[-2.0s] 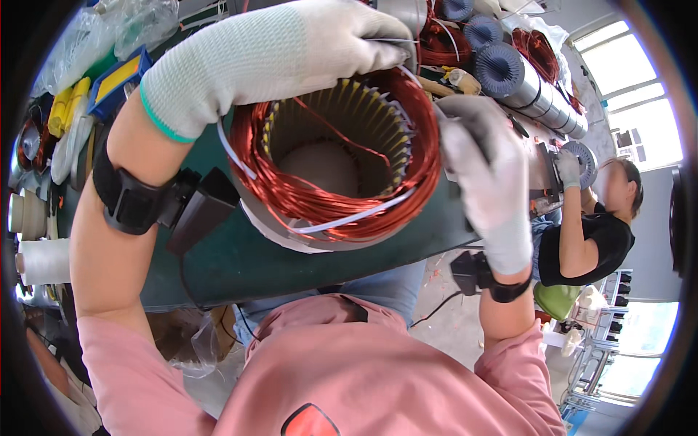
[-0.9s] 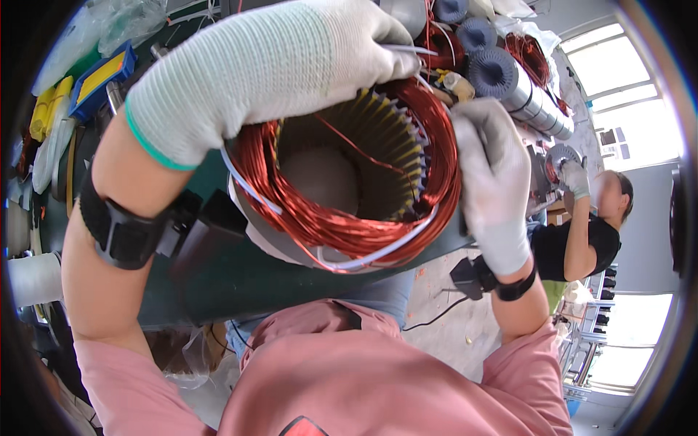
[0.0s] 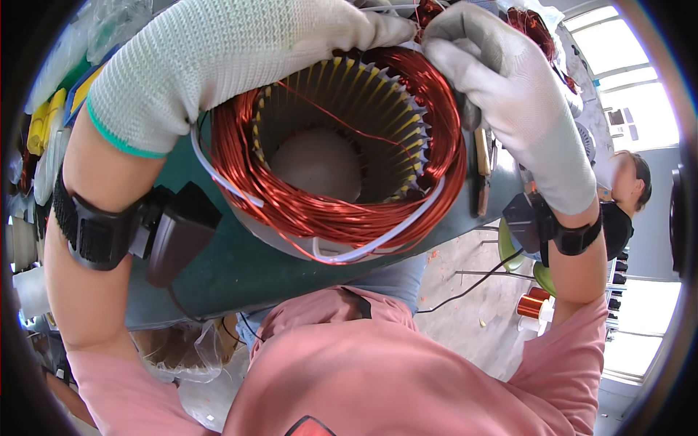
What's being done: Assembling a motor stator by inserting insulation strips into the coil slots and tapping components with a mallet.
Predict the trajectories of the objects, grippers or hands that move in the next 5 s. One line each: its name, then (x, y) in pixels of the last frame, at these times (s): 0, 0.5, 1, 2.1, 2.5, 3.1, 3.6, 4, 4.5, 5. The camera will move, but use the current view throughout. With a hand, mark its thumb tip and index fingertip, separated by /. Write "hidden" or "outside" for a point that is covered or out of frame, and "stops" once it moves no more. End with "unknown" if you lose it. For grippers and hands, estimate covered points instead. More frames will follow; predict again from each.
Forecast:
white insulation paper piece: (412, 48) (409, 91) (405, 95) (410, 96) hidden hidden hidden hidden hidden hidden
white insulation paper piece: hidden hidden hidden hidden hidden outside (187, 74) (171, 141) (200, 52) (196, 57)
small bunch of white insulation papers: (390, 9) (399, 16) (384, 20) (399, 15) outside (481, 47) hidden hidden hidden hidden
left hand: (421, 29)/(369, 49) (440, 41)/(389, 65) (439, 35)/(386, 57) (391, 37)/(338, 53) (469, 3)/(419, 35) (422, 11)/(409, 13) (184, 77)/(189, 65) (164, 135)/(173, 110) (189, 40)/(201, 41) (188, 34)/(194, 32)
right hand: (437, 56)/(430, 56) (455, 102)/(432, 85) (451, 64)/(422, 67) (459, 94)/(440, 75) (556, 71)/(531, 4) (512, 24)/outside (392, 44)/(377, 20) (368, 45)/(389, 24) (321, 31)/(341, 17) (385, 47)/(373, 53)

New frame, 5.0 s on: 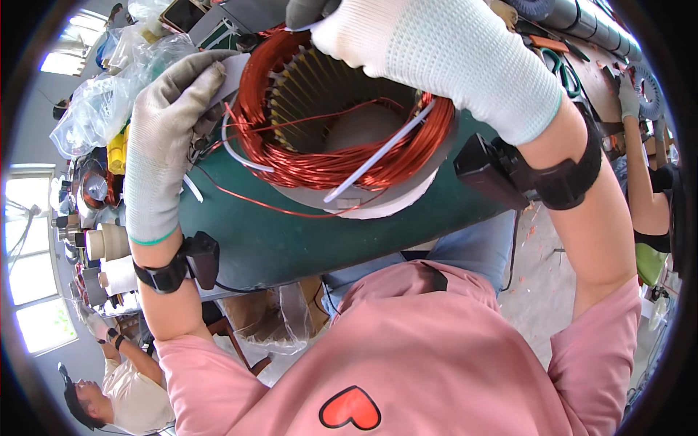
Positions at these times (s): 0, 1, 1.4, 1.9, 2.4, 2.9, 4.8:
motor stator with copper windings: (340, 120) (343, 119) (345, 118) (344, 114) (346, 113) (346, 112) (355, 93)
white insulation paper piece: (230, 76) (251, 57) (252, 49) (275, 28) (282, 30) (282, 63) hidden
small bunch of white insulation papers: hidden outside outside outside hidden hidden (571, 158)
left hand: (213, 65)/(223, 59) (232, 68)/(235, 62) (225, 56)/(227, 54) (253, 37)/(258, 30) (253, 20)/(251, 20) (271, 41)/(277, 35) (390, 161)/(371, 85)
right hand: (336, 22)/(342, 28) (326, 21)/(324, 26) (328, 27)/(328, 29) (313, 27)/(322, 27) (315, 11)/(315, 23) (319, 30)/(286, 26) (589, 140)/(569, 132)

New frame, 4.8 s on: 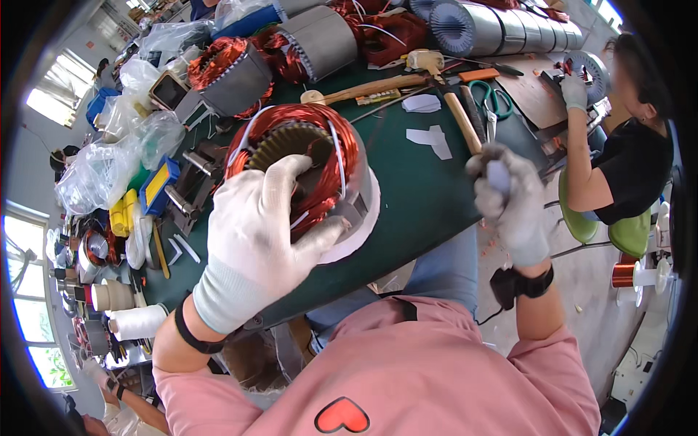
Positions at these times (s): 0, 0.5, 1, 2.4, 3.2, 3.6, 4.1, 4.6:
motor stator with copper windings: (300, 174) (294, 178) (300, 177) (305, 185) (317, 182) (322, 180) (326, 183) (316, 185)
small bunch of white insulation papers: (497, 177) hidden hidden hidden (330, 100) (343, 98) hidden hidden
left hand: (327, 219)/(303, 171) (318, 245)/(315, 186) (306, 247)/(310, 182) (316, 101)/(321, 102) (317, 91)/(321, 96) (320, 99)/(321, 101) (345, 104)/(338, 99) (338, 103)/(331, 99)
right hand: (511, 155)/(492, 154) (377, 210)/(365, 199) (365, 187)/(346, 167) (364, 140)/(371, 132) (340, 99)/(346, 95) (357, 104)/(355, 102) (371, 113)/(360, 106) (364, 113)/(329, 105)

